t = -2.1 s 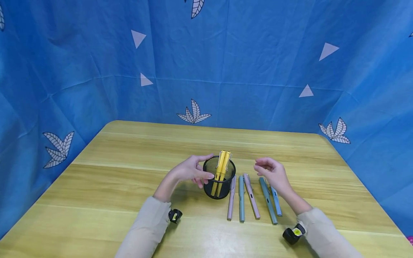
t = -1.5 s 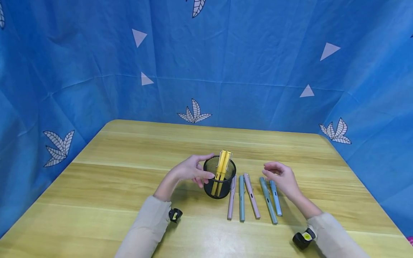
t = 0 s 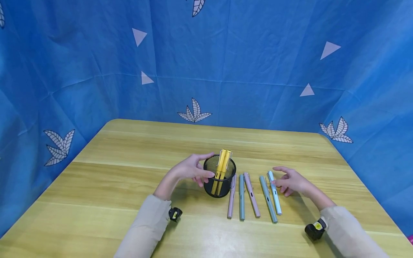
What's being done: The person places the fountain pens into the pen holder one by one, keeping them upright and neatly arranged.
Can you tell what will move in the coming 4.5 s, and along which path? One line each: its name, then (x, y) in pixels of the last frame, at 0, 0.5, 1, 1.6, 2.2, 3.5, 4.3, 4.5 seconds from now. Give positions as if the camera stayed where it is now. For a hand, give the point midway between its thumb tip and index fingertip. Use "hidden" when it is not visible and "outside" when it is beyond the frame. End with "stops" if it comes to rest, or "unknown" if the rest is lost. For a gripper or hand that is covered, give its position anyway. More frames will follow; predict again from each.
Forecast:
light blue fountain pen: (275, 193) (274, 193) (277, 193) (276, 193) (278, 191) (264, 168) (256, 153) (256, 149)
right hand: (273, 174) (270, 175) (270, 177) (271, 178) (274, 176) (268, 154) (265, 140) (266, 136)

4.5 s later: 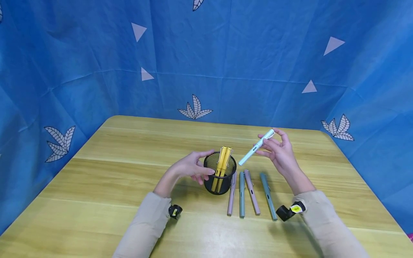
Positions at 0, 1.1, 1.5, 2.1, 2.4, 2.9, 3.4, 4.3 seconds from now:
light blue fountain pen: (256, 148) (244, 150) (241, 152) (237, 156) (235, 158) (232, 162) (231, 166) (227, 171)
right hand: (267, 134) (256, 135) (251, 136) (246, 140) (244, 142) (238, 145) (237, 148) (234, 152)

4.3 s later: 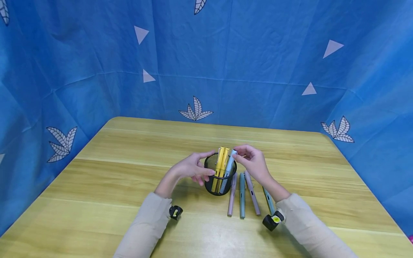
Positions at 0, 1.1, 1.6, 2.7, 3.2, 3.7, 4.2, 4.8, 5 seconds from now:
right hand: (235, 152) (245, 155) (248, 157) (262, 171) (265, 175) (264, 178) (264, 181) stops

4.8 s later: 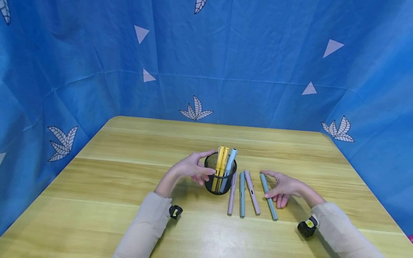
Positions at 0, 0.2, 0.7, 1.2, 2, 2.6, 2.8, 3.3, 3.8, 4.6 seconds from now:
gray-green fountain pen: (269, 197) (269, 197) (269, 197) (271, 196) (270, 189) (266, 178) (265, 174) (261, 168) (257, 160) (249, 151)
right hand: (264, 182) (263, 182) (264, 182) (265, 182) (266, 175) (266, 164) (265, 160) (262, 153) (260, 146) (257, 137)

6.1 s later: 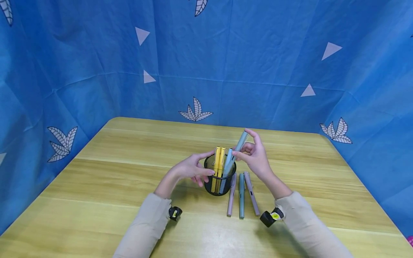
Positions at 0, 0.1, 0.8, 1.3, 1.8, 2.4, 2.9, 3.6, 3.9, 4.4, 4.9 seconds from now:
gray-green fountain pen: (236, 153) (235, 154) (234, 158) (231, 165) (229, 170) stops
right hand: (240, 139) (239, 140) (236, 146) (234, 148) (232, 153) (236, 151) (243, 154) (247, 163) (249, 166) (250, 169) (250, 175)

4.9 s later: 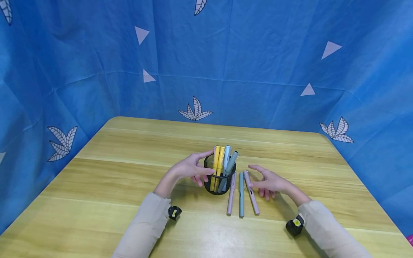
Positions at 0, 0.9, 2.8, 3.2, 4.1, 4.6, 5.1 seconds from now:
lilac fountain pen: (252, 193) (251, 193) (255, 190) (256, 187) (254, 173) (253, 164) (252, 159)
right hand: (249, 174) (246, 178) (253, 177) (254, 174) (255, 159) (257, 151) (256, 146)

